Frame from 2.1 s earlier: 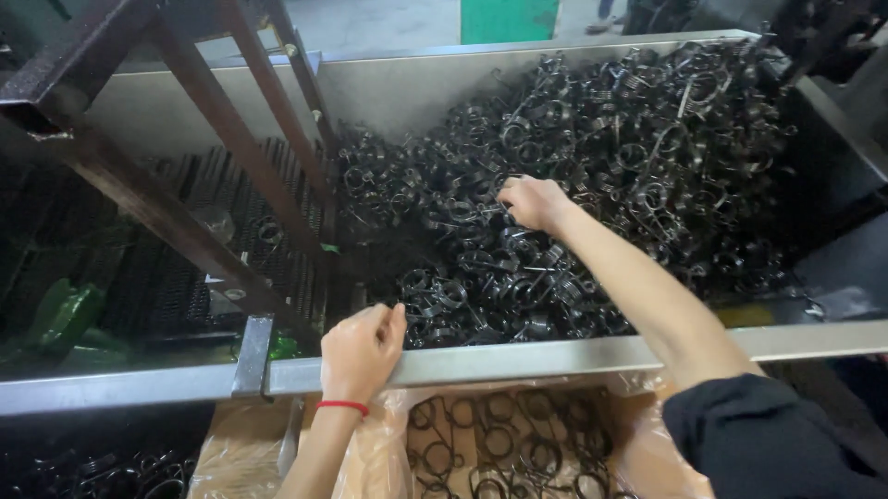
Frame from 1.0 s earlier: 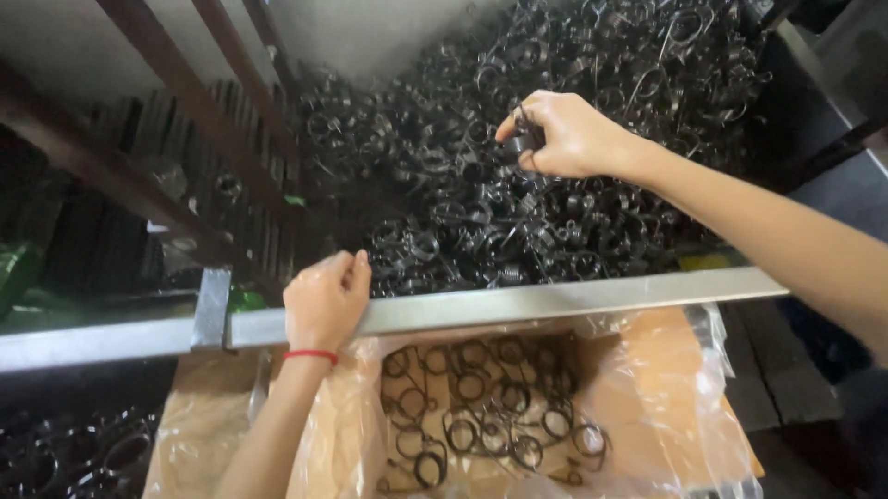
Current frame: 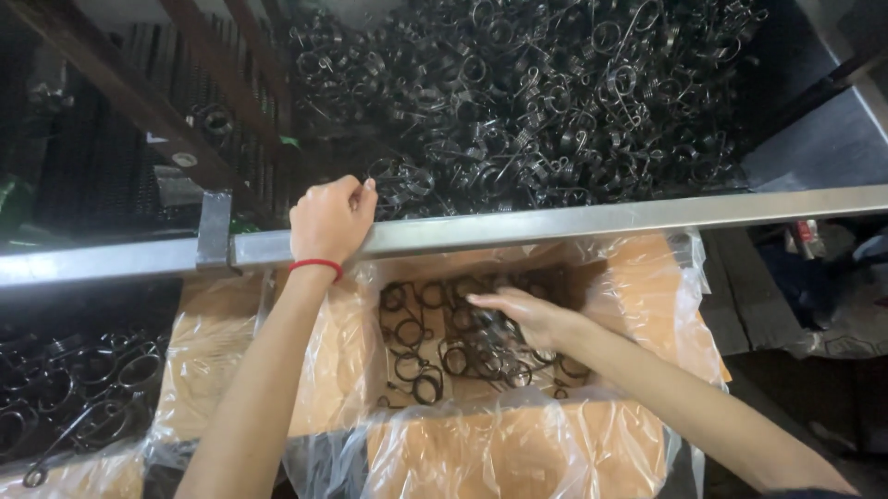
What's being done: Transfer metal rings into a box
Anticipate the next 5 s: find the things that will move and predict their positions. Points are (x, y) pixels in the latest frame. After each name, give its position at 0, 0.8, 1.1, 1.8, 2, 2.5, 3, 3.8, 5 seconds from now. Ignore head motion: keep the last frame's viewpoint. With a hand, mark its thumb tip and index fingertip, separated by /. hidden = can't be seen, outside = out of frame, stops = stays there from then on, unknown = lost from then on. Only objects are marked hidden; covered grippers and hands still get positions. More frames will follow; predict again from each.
black coiled metal spring: (497, 327) (504, 307) hidden hidden hidden hidden hidden hidden hidden
black coiled metal spring: hidden hidden hidden hidden hidden hidden hidden (570, 176) (516, 346)
left hand: (372, 186)/(360, 205) (369, 187)/(362, 204) (368, 190)/(359, 206) (370, 193)/(363, 209) (369, 193)/(362, 211) (358, 190)/(353, 212) (354, 188)/(347, 220) (354, 194)/(350, 215) (359, 197)/(356, 217)
right hand: (461, 300)/(496, 295) (501, 291)/(503, 302) (487, 325)/(487, 293) (498, 348)/(506, 301) (509, 348)/(506, 317) (530, 180)/(537, 170) (574, 80)/(567, 73) (571, 194)/(565, 179) (520, 363)/(524, 358)

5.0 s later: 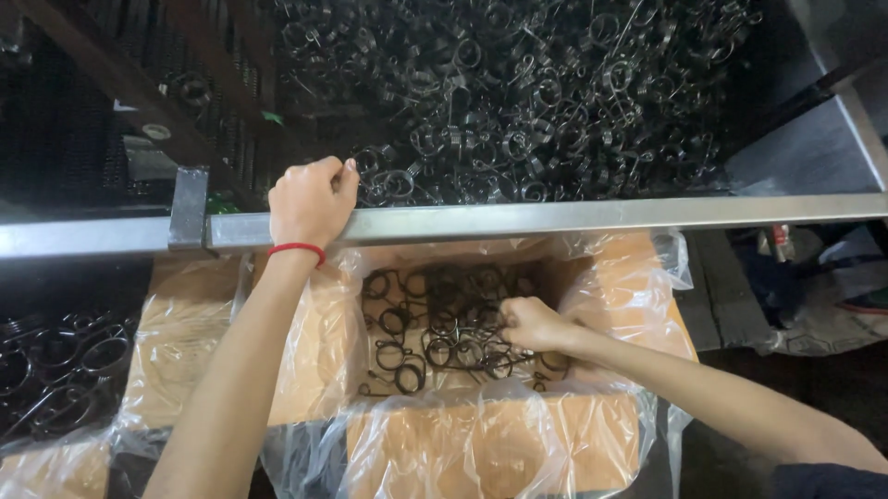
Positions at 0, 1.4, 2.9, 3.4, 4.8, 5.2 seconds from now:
black coiled metal spring: hidden (568, 54) (561, 131) (526, 249) (519, 317) (536, 325)
black coiled metal spring: hidden hidden (510, 181) (510, 308) (496, 320) (390, 272)
left hand: (350, 166)/(346, 187) (348, 159)/(338, 184) (381, 173)/(365, 195) (482, 289)/(483, 280) (491, 326)/(497, 336) (405, 298)/(400, 294)
right hand: (503, 340)/(507, 335) (559, 66)/(561, 41) (585, 115)/(556, 134) (526, 266)/(516, 263) (509, 336)/(503, 325) (525, 320)/(517, 306)

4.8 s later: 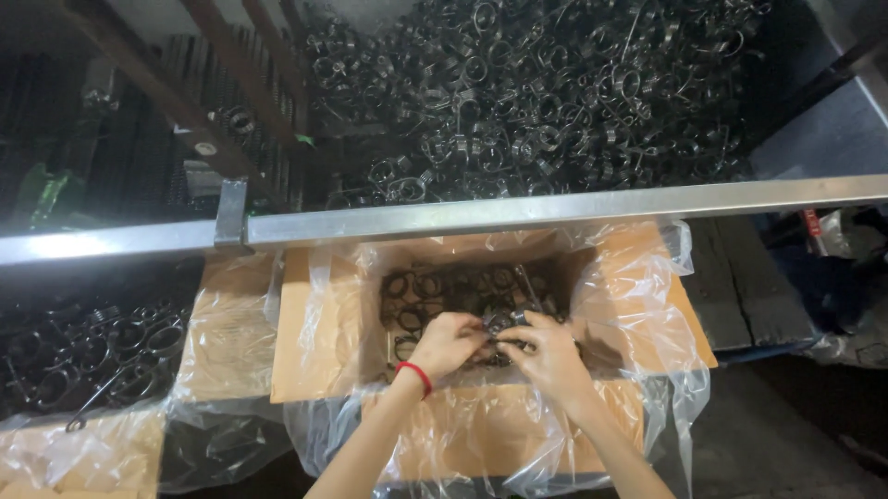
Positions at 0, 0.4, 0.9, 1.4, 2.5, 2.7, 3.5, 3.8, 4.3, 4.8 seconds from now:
black coiled metal spring: (513, 327) (526, 335) (526, 337) (554, 103) hidden hidden hidden hidden hidden hidden
black coiled metal spring: (488, 330) (395, 286) hidden hidden hidden hidden hidden hidden hidden hidden
black coiled metal spring: hidden hidden hidden hidden hidden hidden (606, 44) (575, 28) (492, 295) (469, 366)
left hand: (483, 337)/(490, 347) (410, 311)/(406, 307) (350, 179)/(357, 175) (369, 181)/(361, 205) (360, 188)/(359, 205) (360, 188)/(357, 207) (363, 188)/(361, 212) (365, 181)/(362, 213) (366, 178)/(361, 201) (369, 184)/(363, 206)
right hand: (503, 347)/(498, 336) (515, 330)/(508, 315) (496, 346)/(511, 324) (530, 123)/(549, 90) (605, 90)/(624, 70) (576, 144)/(565, 123) (587, 65)/(600, 26) (571, 40)/outside (501, 337)/(498, 303) (478, 390)/(489, 386)

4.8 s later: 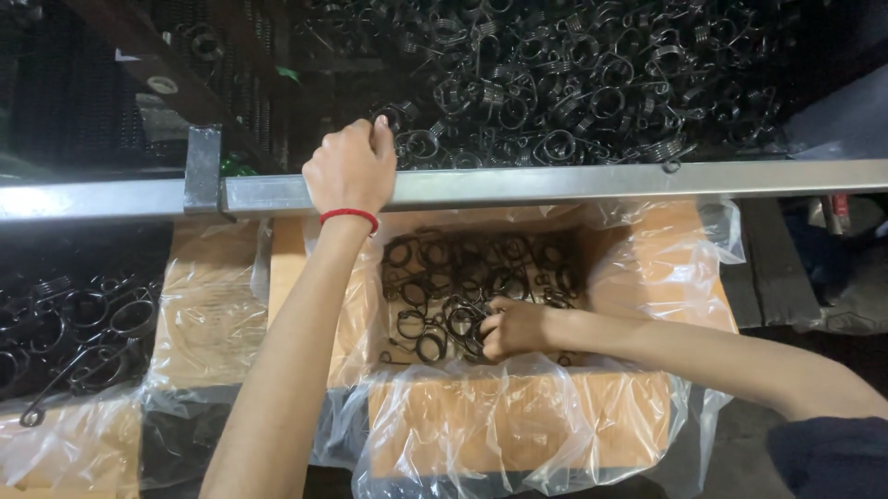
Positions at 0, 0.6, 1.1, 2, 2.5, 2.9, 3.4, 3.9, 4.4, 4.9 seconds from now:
black coiled metal spring: (481, 330) (403, 328) hidden hidden hidden hidden hidden hidden hidden hidden
tangled bunch of metal springs: hidden hidden hidden hidden hidden (547, 46) outside outside outside outside
left hand: (384, 125)/(374, 151) (382, 125)/(376, 151) (384, 129)/(376, 154) (369, 121)/(361, 157) (377, 131)/(367, 158) (375, 129)/(369, 155) (379, 130)/(376, 157) (372, 131)/(368, 164) (374, 128)/(369, 159) (468, 151)/(420, 72)
right hand: (490, 354)/(502, 351) (410, 341)/(406, 340) (442, 262)/(410, 271) outside (546, 8)/(532, 7) (537, 54)/(530, 40) outside outside outside outside

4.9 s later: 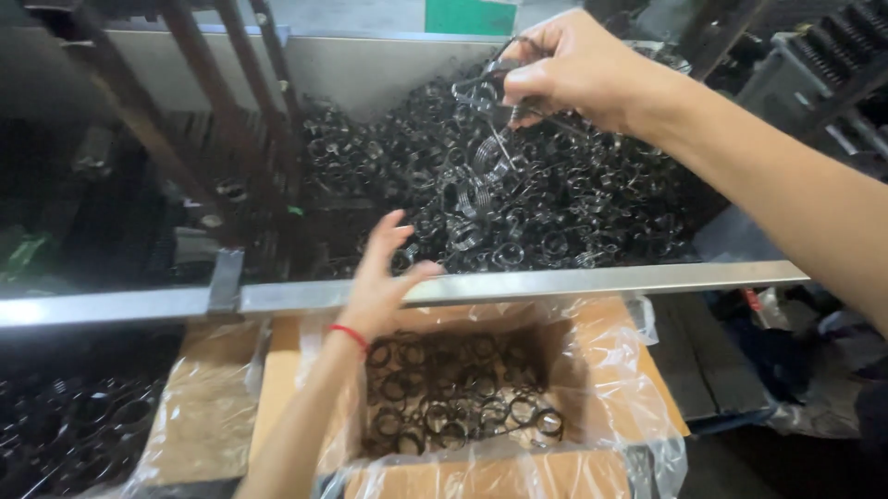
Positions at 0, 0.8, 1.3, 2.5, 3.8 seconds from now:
tangled bunch of metal springs: (497, 118) (503, 260) (485, 309) (497, 331) (417, 308)
black coiled metal spring: (516, 72) (534, 241) (514, 314) (524, 339) (526, 334)
left hand: (437, 270)/(401, 215) (452, 305)/(457, 296) (436, 301)/(447, 310) (445, 323)/(458, 304) (395, 318)/(403, 302)
right hand: (505, 92)/(499, 86) (528, 245)/(520, 231) (512, 328)/(496, 304) (533, 336)/(506, 326) (520, 333)/(517, 343)

